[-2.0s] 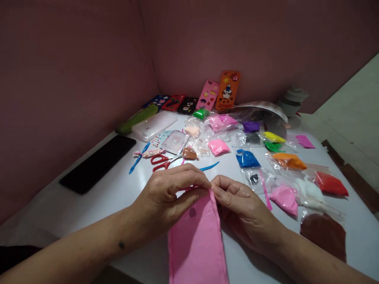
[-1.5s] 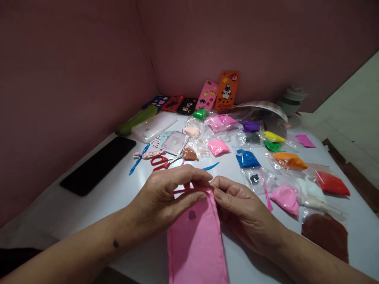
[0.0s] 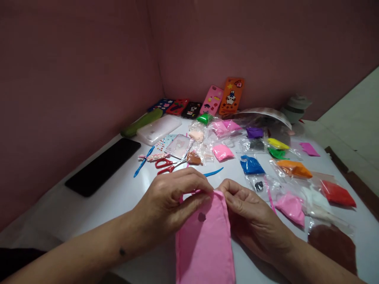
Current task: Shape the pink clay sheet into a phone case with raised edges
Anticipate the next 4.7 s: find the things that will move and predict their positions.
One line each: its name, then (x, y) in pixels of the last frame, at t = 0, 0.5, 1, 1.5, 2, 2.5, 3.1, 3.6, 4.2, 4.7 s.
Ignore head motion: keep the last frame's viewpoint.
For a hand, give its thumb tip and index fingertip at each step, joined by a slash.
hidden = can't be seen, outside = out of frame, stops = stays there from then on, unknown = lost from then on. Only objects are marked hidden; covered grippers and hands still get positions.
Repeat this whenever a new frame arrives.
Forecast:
pink clay phone case: (204, 244) (204, 246) (207, 246) (205, 248) (204, 251) (204, 249) (211, 240) (214, 242) (212, 247) (210, 247)
left hand: (207, 195)/(214, 199) (211, 194)/(218, 196) (212, 198)/(217, 192) (211, 204)/(216, 195) (215, 208)/(216, 198) (213, 204)/(212, 193) (204, 195)/(208, 196) (204, 198)/(208, 192) (209, 201)/(211, 195) (207, 200)/(209, 195)
right hand: (223, 194)/(227, 202) (223, 198)/(225, 204) (221, 196)/(223, 204) (217, 195)/(222, 207) (217, 197)/(221, 211) (218, 197)/(224, 210) (229, 187)/(225, 190) (218, 199)/(217, 190) (215, 203)/(210, 201) (217, 204)/(210, 195)

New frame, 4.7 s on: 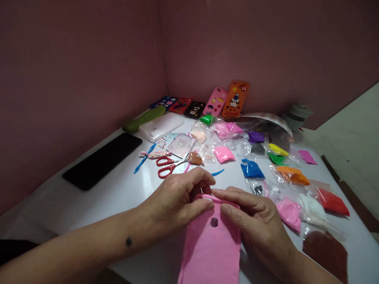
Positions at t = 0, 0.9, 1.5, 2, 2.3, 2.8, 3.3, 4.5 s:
pink clay phone case: (212, 248) (211, 244) (213, 245) (212, 239) (211, 244) (204, 254) (203, 252) (201, 245)
left hand: (209, 201)/(212, 196) (209, 192)/(210, 196) (209, 192)/(214, 195) (210, 176)/(211, 186) (216, 186)/(217, 188) (224, 197)/(222, 191) (225, 200)/(224, 197) (219, 202)/(213, 206)
right hand: (220, 206)/(214, 196) (221, 204)/(220, 189) (221, 206)/(221, 193) (226, 201)/(223, 187) (227, 203)/(223, 187) (219, 210)/(220, 204) (218, 213)/(226, 209) (222, 208)/(221, 208)

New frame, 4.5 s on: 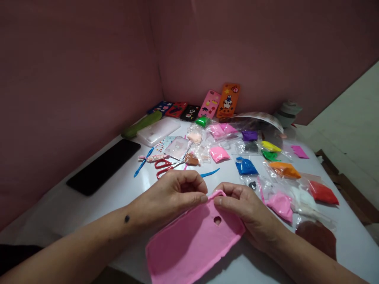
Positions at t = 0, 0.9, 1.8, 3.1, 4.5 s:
left hand: (211, 197)/(206, 201) (210, 199)/(205, 203) (208, 193)/(207, 196) (217, 196)/(204, 204) (208, 207)/(204, 208)
right hand: (214, 203)/(214, 204) (211, 208)/(211, 206) (212, 202)/(210, 204) (211, 206)/(211, 203) (211, 216)/(210, 205)

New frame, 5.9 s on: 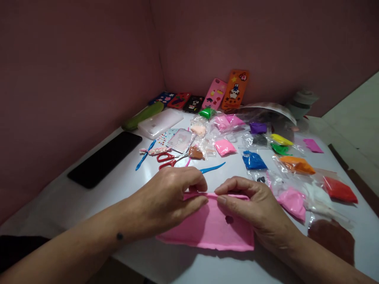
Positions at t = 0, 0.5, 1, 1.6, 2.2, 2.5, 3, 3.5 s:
pink clay phone case: (205, 222) (206, 220) (208, 219) (205, 195) (202, 224) (201, 220) (205, 226) (205, 228)
left hand: (203, 195)/(204, 199) (200, 195)/(201, 198) (203, 192)/(206, 198) (196, 168)/(198, 157) (200, 183)/(204, 159) (201, 182)/(204, 160) (203, 187)/(205, 166) (204, 188)/(205, 167)
right hand: (216, 201)/(218, 200) (216, 198)/(217, 197) (217, 197)/(219, 193) (229, 184)/(230, 179) (220, 201)/(220, 209) (219, 198)/(219, 206) (220, 196)/(221, 211) (218, 198)/(221, 210)

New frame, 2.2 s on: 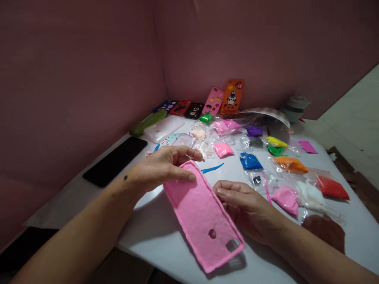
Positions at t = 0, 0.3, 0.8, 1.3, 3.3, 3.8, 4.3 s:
pink clay phone case: (200, 213) (199, 210) (203, 215) (203, 217) (221, 226) (223, 227) (225, 229)
left hand: (198, 178)/(203, 159) (199, 177)/(202, 159) (201, 182)/(203, 165) (202, 182)/(203, 166) (218, 198)/(225, 202) (217, 200)/(233, 210) (223, 207)/(239, 214)
right hand: (215, 192)/(216, 201) (215, 191)/(215, 199) (215, 189)/(218, 203) (214, 191)/(217, 202) (216, 200)/(217, 208) (220, 201)/(226, 208) (219, 202)/(220, 210)

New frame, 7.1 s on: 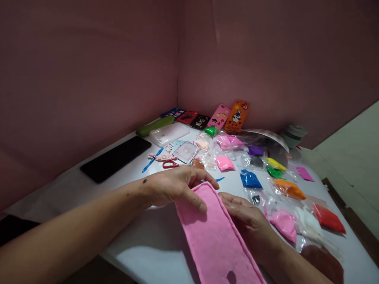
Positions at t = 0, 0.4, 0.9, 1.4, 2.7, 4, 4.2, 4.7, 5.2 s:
pink clay phone case: (216, 237) (220, 235) (221, 234) (223, 232) (220, 233) (212, 228) stops
left hand: (210, 214)/(218, 190) (209, 176)/(213, 178) (211, 183)/(214, 185) (207, 184)/(215, 180) (209, 186)/(212, 188) (209, 177)/(210, 183) (209, 177)/(211, 182) (211, 179)/(211, 184) (212, 173)/(202, 188)
right hand: (219, 203)/(221, 214) (220, 201)/(215, 206) (222, 201)/(218, 211) (221, 205)/(212, 202) (222, 202)/(218, 212) (222, 199)/(218, 207) (222, 198)/(217, 205) (223, 199)/(221, 209) (223, 199)/(225, 213)

